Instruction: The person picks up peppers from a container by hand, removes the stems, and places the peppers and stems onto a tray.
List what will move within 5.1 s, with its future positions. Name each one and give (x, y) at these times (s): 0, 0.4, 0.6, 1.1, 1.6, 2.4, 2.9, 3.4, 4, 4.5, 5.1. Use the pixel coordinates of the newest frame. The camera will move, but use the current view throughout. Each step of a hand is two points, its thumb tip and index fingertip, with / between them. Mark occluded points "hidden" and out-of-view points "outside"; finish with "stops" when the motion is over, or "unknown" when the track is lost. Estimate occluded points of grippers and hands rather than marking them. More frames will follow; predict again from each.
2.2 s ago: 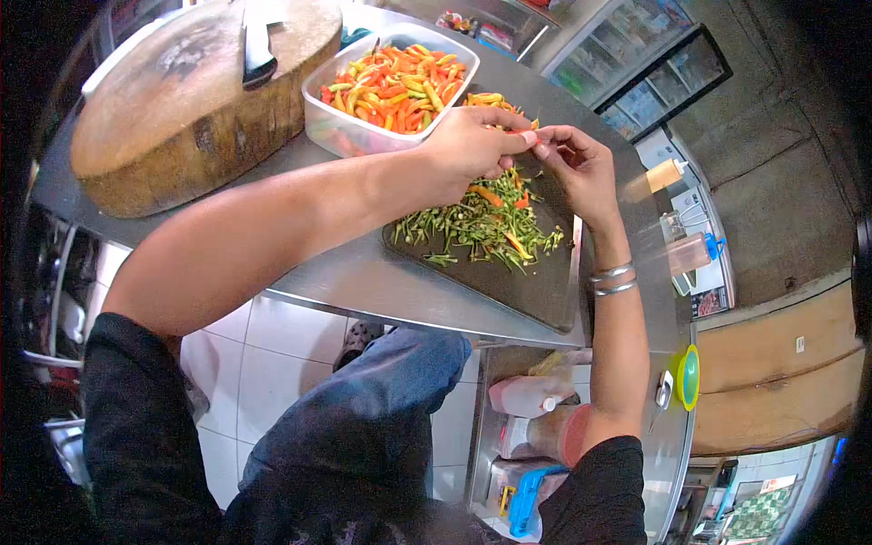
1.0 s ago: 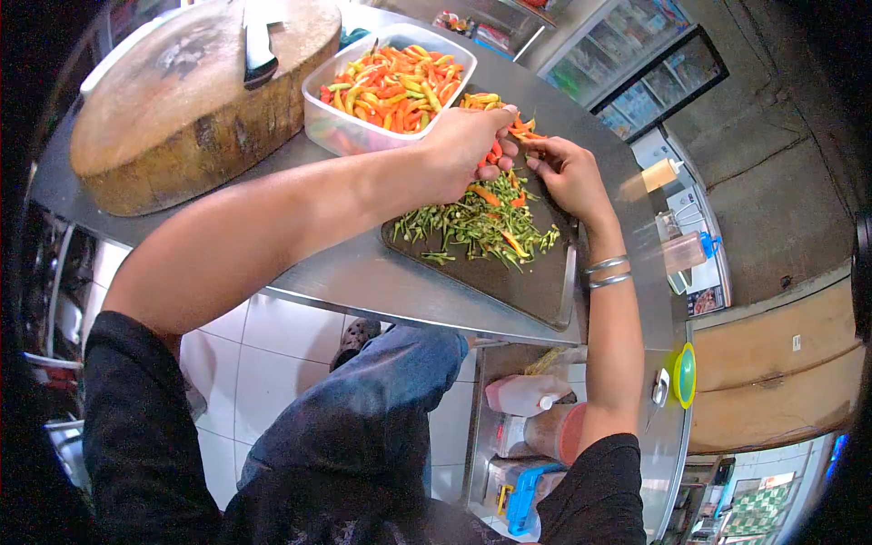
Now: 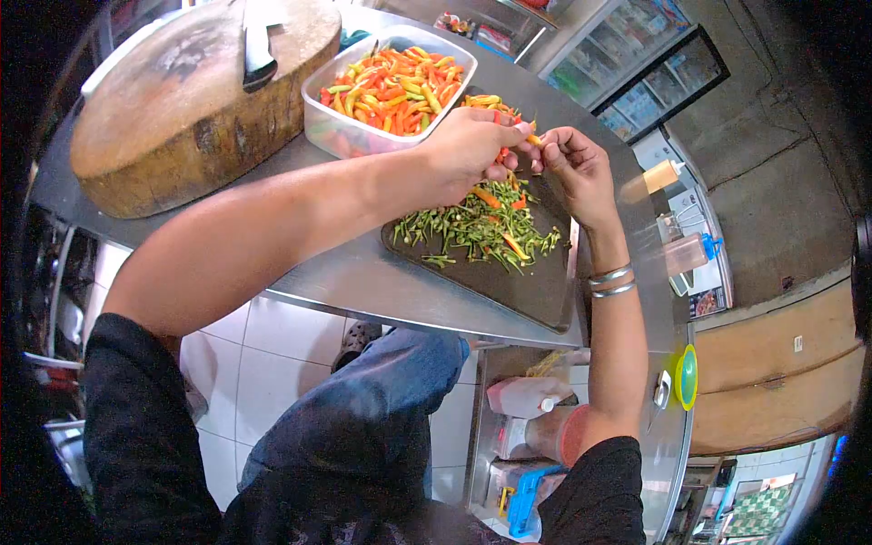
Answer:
handful of orange chili peppers: (501, 154) (493, 148) (492, 148) (503, 166) (510, 169) (493, 161) hidden hidden (489, 148) (493, 160) (490, 157)
small orange chili pepper: hidden hidden hidden hidden hidden (524, 161) (533, 152) (544, 142) hidden hidden hidden
left hand: (534, 126)/(534, 138) (512, 117)/(520, 126) (514, 110)/(517, 124) (544, 135)/(538, 152) (546, 158)/(530, 165) (523, 123)/(515, 145) (548, 144)/(529, 147) (541, 130)/(532, 136) (508, 109)/(510, 123) (528, 125)/(524, 133) (538, 144)/(530, 149)
right hand: (543, 141)/(539, 143) (558, 134)/(555, 123) (549, 162)/(550, 142) (554, 136)/(550, 131) (537, 155)/(536, 155) (538, 156)/(539, 140) (540, 144)/(535, 136) (555, 143)/(550, 142) (556, 147)/(550, 121) (555, 165)/(554, 151) (540, 146)/(540, 138)

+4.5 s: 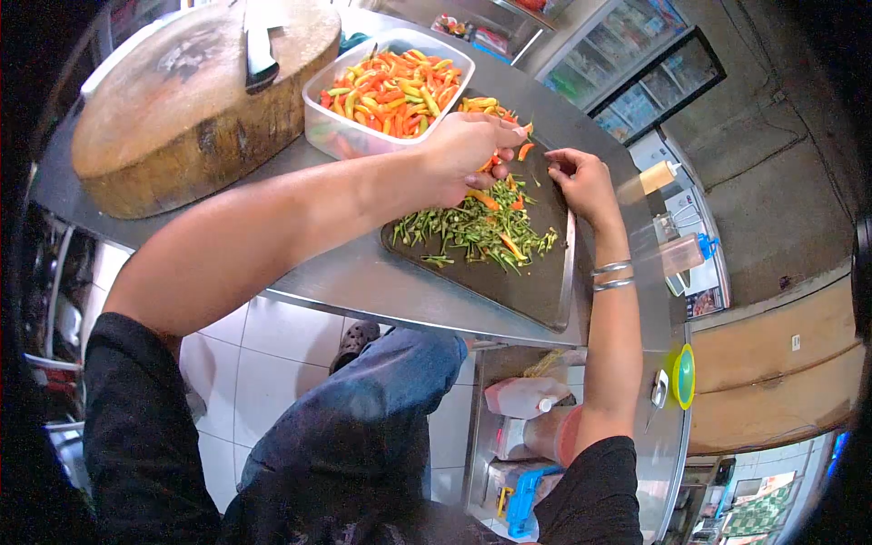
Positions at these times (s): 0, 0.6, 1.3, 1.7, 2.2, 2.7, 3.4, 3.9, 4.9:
handful of orange chili peppers: (490, 162) (488, 159) (485, 156) (491, 160) (502, 176) (502, 177) (509, 123) (504, 111) (501, 166)
curved orange chili pepper: (525, 150) (525, 150) (525, 150) (535, 148) (547, 146) (552, 146) (538, 107) (529, 94) hidden
left hand: (526, 128)/(521, 135) (535, 146)/(527, 151) (518, 127)/(514, 133) (519, 118)/(509, 135) (539, 143)/(523, 160) (547, 147)/(539, 175) (543, 95)/(549, 113) (533, 80)/(541, 98) (531, 134)/(523, 145)
right hand: (552, 167)/(551, 153) (537, 148)/(537, 140) (549, 146)/(541, 149) (534, 163)/(526, 140) (556, 141)/(550, 129) (566, 142)/(562, 130) (515, 171)/(510, 150) (533, 150)/(527, 142) (545, 150)/(542, 143)

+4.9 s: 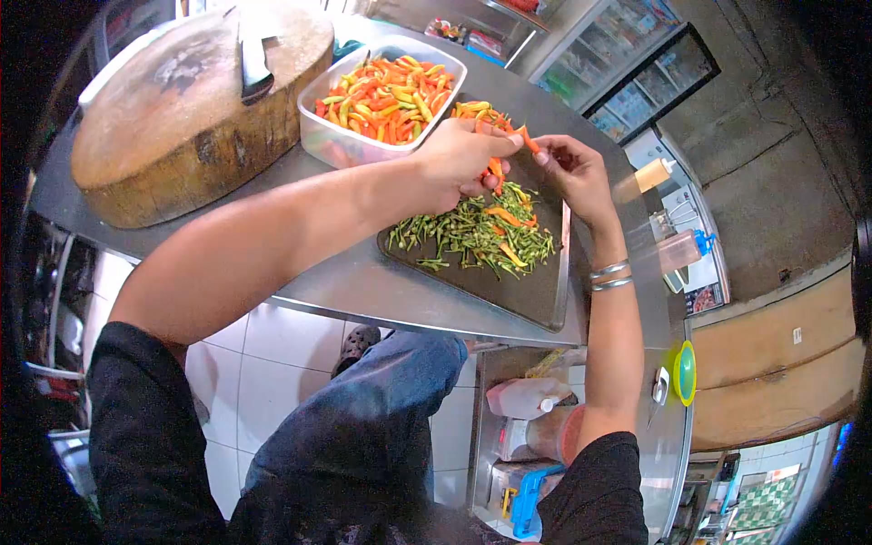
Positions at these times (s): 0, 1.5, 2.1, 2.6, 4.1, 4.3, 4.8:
handful of orange chili peppers: (493, 169) (486, 156) (489, 161) (493, 182) (491, 172) (495, 178) (501, 186)
curved yellow-orange chili pepper: hidden hidden (517, 140) (517, 140) (516, 160) (516, 170) (533, 189)
left hand: (522, 137)/(514, 147) (507, 118)/(504, 136) (513, 123)/(505, 142) (531, 156)/(515, 167) (523, 137)/(510, 153) (529, 149)/(511, 165) (540, 178)/(527, 185)
right hand: (537, 152)/(534, 145) (536, 151)/(522, 136) (520, 162)/(518, 151) (530, 147)/(529, 146) (533, 144)/(532, 140) (532, 144)/(529, 139) (544, 165)/(536, 167)

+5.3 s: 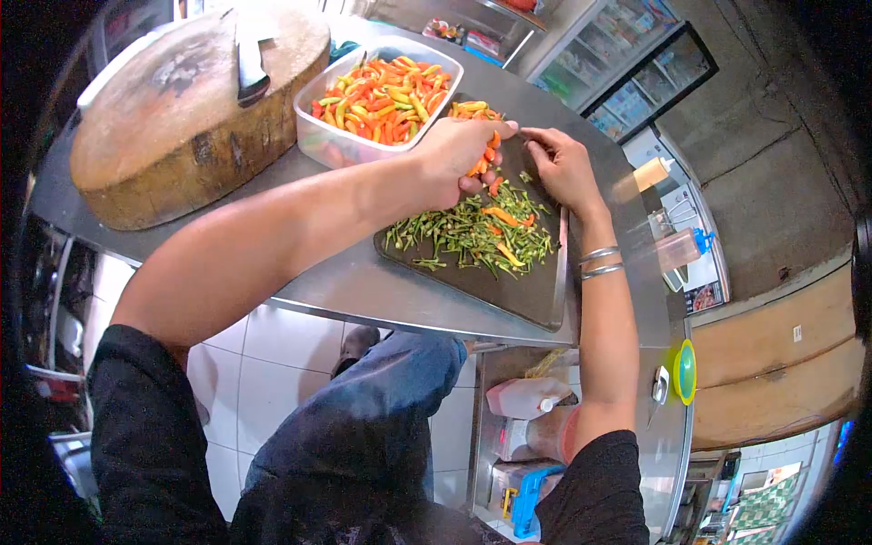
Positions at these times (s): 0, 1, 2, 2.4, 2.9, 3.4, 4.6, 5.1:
handful of orange chili peppers: (485, 157) (481, 158) (492, 180) (494, 179) (487, 153) (495, 176) (485, 153) (492, 179)
left hand: (515, 123)/(503, 138) (511, 134)/(498, 140) (530, 166)/(507, 173) (537, 161)/(518, 174) (523, 118)/(512, 141) (533, 152)/(517, 167) (514, 124)/(513, 139) (529, 142)/(515, 164)
right hand: (537, 142)/(527, 129) (549, 150)/(544, 142) (525, 155)/(524, 146) (526, 154)/(526, 148) (525, 158)/(526, 146) (532, 142)/(529, 140) (517, 167)/(514, 147) (535, 140)/(526, 133)

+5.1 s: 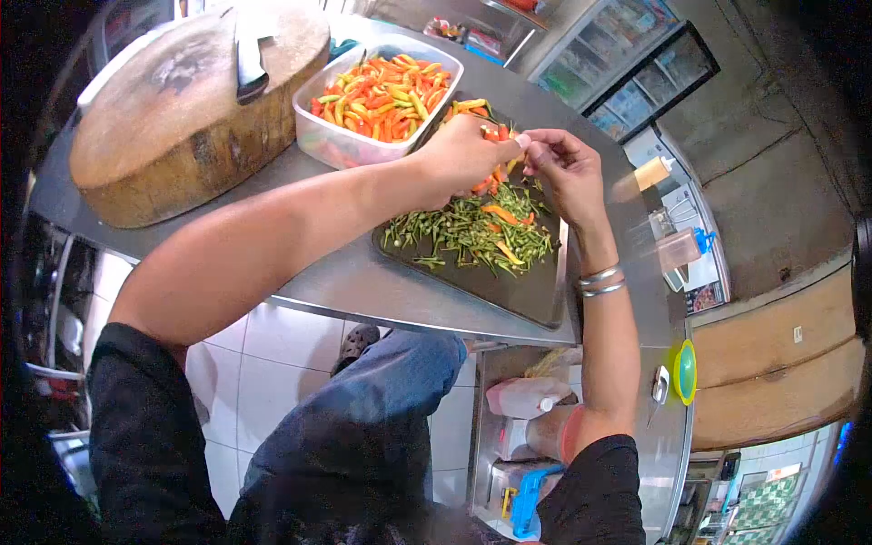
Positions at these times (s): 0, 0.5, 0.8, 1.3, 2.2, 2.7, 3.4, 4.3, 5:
handful of orange chili peppers: (492, 177) (498, 185) (483, 147) (485, 157) (487, 168) (481, 151) (485, 179) (488, 148) (486, 167)
yellow chili pepper: hidden hidden hidden hidden hidden hidden hidden (519, 171) (524, 140)
left hand: (528, 140)/(514, 162) (539, 170)/(534, 191) (517, 111)/(510, 130) (520, 120)/(513, 140) (519, 137)/(515, 147) (510, 117)/(504, 132) (525, 156)/(512, 169) (519, 110)/(513, 130) (524, 140)/(518, 150)
right hand: (535, 138)/(526, 131) (539, 155)/(531, 160) (534, 146)/(524, 140) (529, 159)/(539, 161) (531, 146)/(525, 149) (515, 159)/(511, 146) (525, 150)/(531, 131) (542, 153)/(528, 129) (531, 145)/(530, 134)

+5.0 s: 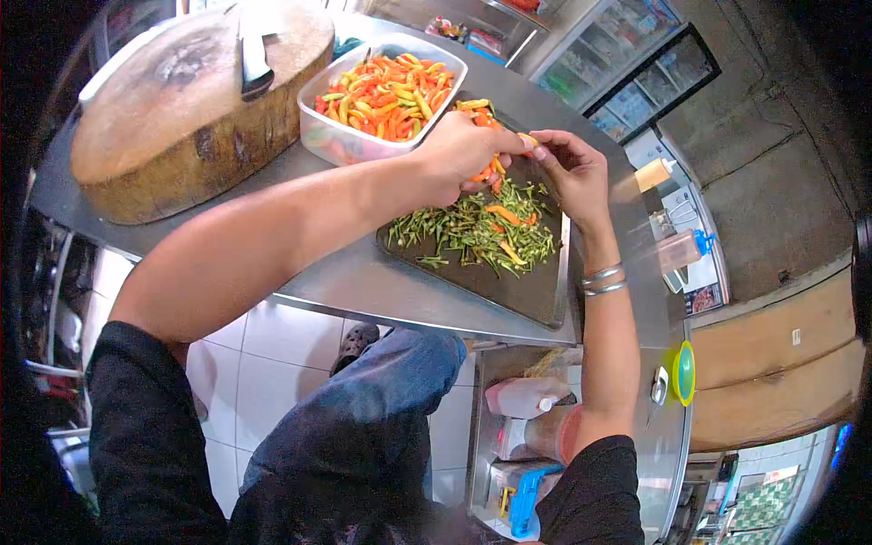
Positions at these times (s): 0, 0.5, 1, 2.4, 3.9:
handful of orange chili peppers: (490, 168) (492, 165) (488, 149) (514, 149) (430, 40)
left hand: (529, 141)/(522, 151) (533, 123)/(518, 142) (515, 108)/(507, 123) (544, 173)/(523, 179) (461, 50)/(420, 45)
right hand: (535, 146)/(534, 135) (535, 150)/(536, 149) (542, 148)/(537, 135) (542, 172)/(542, 164) (515, 167)/(525, 174)

